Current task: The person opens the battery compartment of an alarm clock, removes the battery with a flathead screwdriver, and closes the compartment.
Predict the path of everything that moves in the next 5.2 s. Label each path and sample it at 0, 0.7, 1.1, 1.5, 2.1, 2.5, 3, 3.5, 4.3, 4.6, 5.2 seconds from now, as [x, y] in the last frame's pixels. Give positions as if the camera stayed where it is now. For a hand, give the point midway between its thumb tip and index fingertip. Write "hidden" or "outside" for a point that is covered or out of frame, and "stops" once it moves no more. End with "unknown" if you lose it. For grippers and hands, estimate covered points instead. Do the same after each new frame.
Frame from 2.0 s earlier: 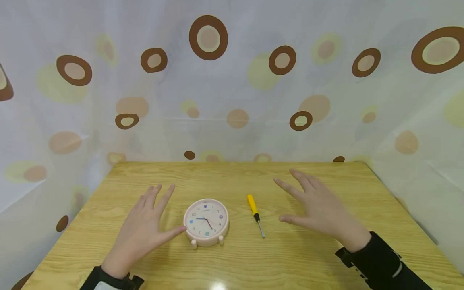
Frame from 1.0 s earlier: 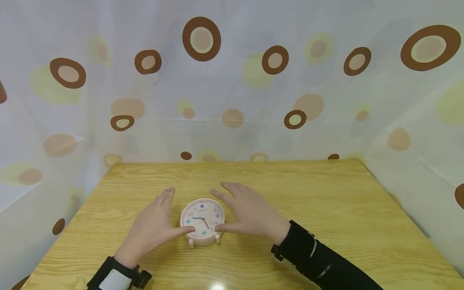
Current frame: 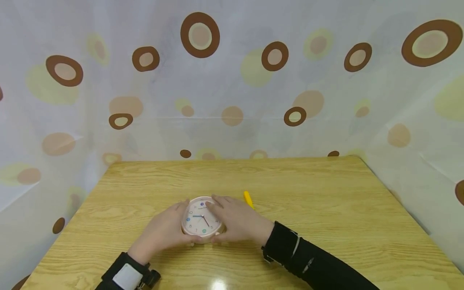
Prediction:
pink round alarm clock: [202, 219] [204, 222] [210, 227] [220, 236] [229, 248] [236, 256] [237, 257] [237, 257] [236, 258] [237, 256] [242, 254]
left hand: [202, 215] [205, 219] [210, 225] [218, 233] [227, 246] [232, 253] [234, 254] [226, 256] [233, 252] [234, 247] [241, 235]
right hand: [215, 218] [218, 220] [223, 226] [232, 236] [242, 248] [249, 254] [250, 256] [258, 252] [259, 251] [260, 252] [261, 255]

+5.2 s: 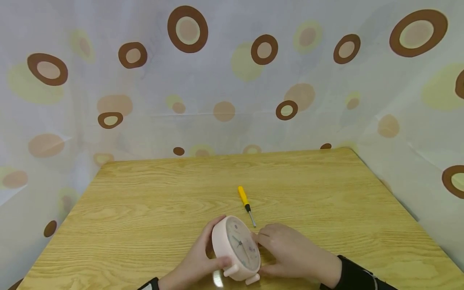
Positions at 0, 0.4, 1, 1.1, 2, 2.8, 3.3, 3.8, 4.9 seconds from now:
small pink battery cover: hidden hidden hidden hidden hidden hidden [229, 259] [236, 255] [240, 256]
left hand: [235, 230] [235, 231] [240, 234] [241, 234] [238, 247] [242, 251] [237, 250] [238, 247] [240, 248]
right hand: [255, 248] [260, 240] [236, 250] [237, 248] [242, 246] [244, 248] [251, 246] [256, 248] [259, 250]

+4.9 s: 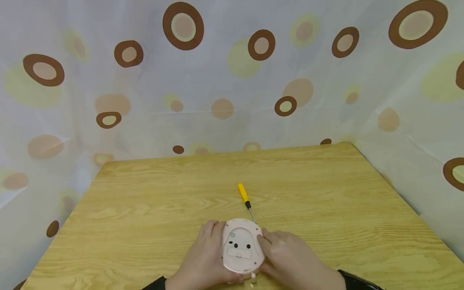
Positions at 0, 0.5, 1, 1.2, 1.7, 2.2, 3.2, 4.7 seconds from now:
right hand: [259, 247] [261, 244] [262, 242] [262, 242] [255, 242] [243, 247] [248, 253] [254, 257]

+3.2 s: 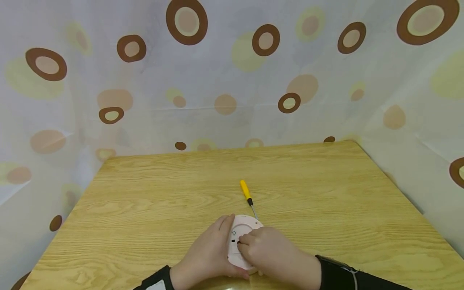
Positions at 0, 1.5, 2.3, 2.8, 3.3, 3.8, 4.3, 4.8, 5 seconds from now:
small pink battery cover: [243, 250] [242, 249] [247, 238] [259, 217] [275, 202] [290, 201] [300, 201] stops
right hand: [250, 250] [256, 254] [257, 241] [270, 215] [286, 203] [297, 200] [302, 200] stops

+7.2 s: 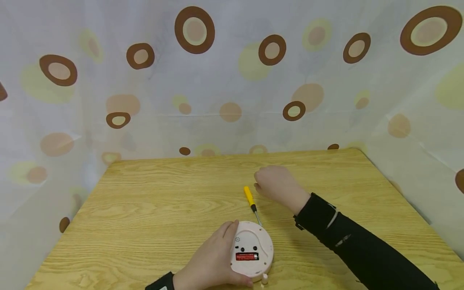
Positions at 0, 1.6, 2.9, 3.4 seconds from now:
yellow-handled flathead screwdriver: [252, 205] [253, 204] [262, 190] [253, 181]
right hand: [265, 185] [252, 195] [256, 180] [253, 165]

